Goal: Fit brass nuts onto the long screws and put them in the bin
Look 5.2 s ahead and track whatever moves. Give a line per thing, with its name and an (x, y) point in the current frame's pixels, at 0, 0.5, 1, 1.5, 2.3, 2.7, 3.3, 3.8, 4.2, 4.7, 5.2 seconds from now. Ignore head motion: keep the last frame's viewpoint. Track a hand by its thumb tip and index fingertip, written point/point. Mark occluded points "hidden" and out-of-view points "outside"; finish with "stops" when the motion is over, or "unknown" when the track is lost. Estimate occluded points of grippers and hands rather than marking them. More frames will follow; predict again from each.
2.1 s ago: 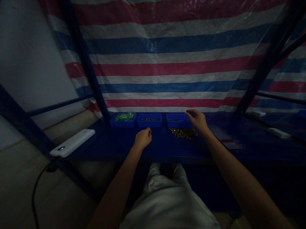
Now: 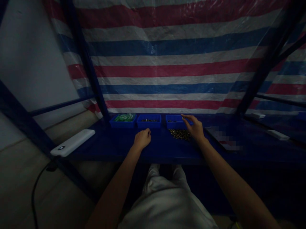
small metal screw: hidden hidden hidden hidden hidden hidden (196, 135) (195, 142) (197, 143) (187, 116) (182, 115)
right hand: (183, 120)/(182, 117) (187, 116)/(187, 117) (182, 115)/(184, 112) (198, 134)/(195, 133) (199, 139)/(196, 140) (195, 138)/(193, 139) (199, 139)/(196, 139) (201, 146)/(196, 144) (200, 145)/(197, 145) (191, 114)/(190, 115) (182, 116)/(184, 114)

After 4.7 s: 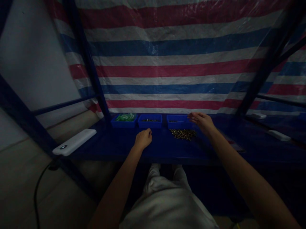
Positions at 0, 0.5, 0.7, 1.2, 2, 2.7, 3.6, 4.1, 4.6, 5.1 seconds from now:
small metal screw: hidden hidden hidden hidden hidden hidden (195, 134) (186, 118) (182, 116) (182, 115)
right hand: (192, 114)/(192, 115) (184, 116)/(185, 114) (183, 117)/(184, 116) (190, 113)/(189, 114) (190, 114)/(188, 113) (196, 129)/(195, 129) (196, 136)/(196, 136) (188, 120)/(187, 119) (184, 112)/(183, 116) (184, 116)/(185, 114)

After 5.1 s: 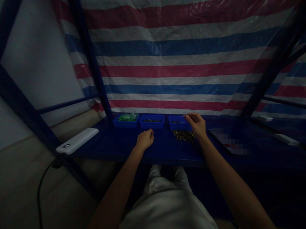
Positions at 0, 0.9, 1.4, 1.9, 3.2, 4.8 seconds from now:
small metal screw: (185, 116) (188, 117) (191, 116) hidden hidden hidden
small metal screw: hidden hidden hidden hidden (198, 135) (187, 121)
right hand: (187, 117)/(188, 115) (191, 116)/(189, 114) (191, 118)/(191, 116) (201, 132)/(199, 131) (200, 136)/(200, 136) (188, 123)/(188, 120)

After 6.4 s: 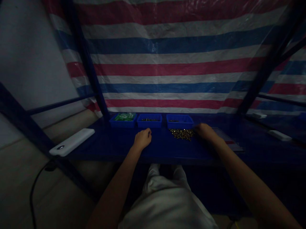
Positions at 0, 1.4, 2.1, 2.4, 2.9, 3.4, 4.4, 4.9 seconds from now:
small metal screw: hidden (181, 115) (191, 115) hidden hidden hidden hidden hidden
small metal screw: hidden hidden hidden hidden (194, 133) (193, 133) (195, 130) (188, 119)

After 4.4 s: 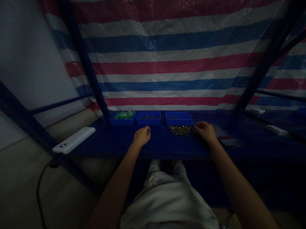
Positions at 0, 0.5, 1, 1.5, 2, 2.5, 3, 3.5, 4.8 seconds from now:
small metal screw: (193, 127) (186, 116) (181, 114) (183, 116) (184, 111) (182, 109) hidden hidden hidden
small metal screw: hidden hidden hidden hidden hidden hidden hidden (193, 134) (179, 115)
right hand: (195, 127)/(196, 126) (188, 113)/(187, 116) (181, 115)/(182, 114) (184, 118)/(184, 115) (187, 109)/(186, 108) (183, 108)/(184, 105) (193, 121)/(193, 121) (195, 134)/(197, 136) (179, 117)/(178, 115)

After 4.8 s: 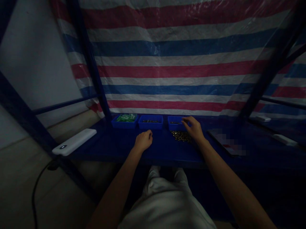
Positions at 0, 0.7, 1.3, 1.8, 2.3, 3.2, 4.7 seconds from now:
small metal screw: hidden hidden hidden (194, 137) (187, 121) (186, 116) hidden
right hand: (183, 122)/(182, 120) (190, 118)/(188, 115) (196, 122)/(194, 121) (198, 139)/(193, 140) (190, 121)/(188, 122) (189, 119)/(187, 117) (195, 134)/(195, 135)

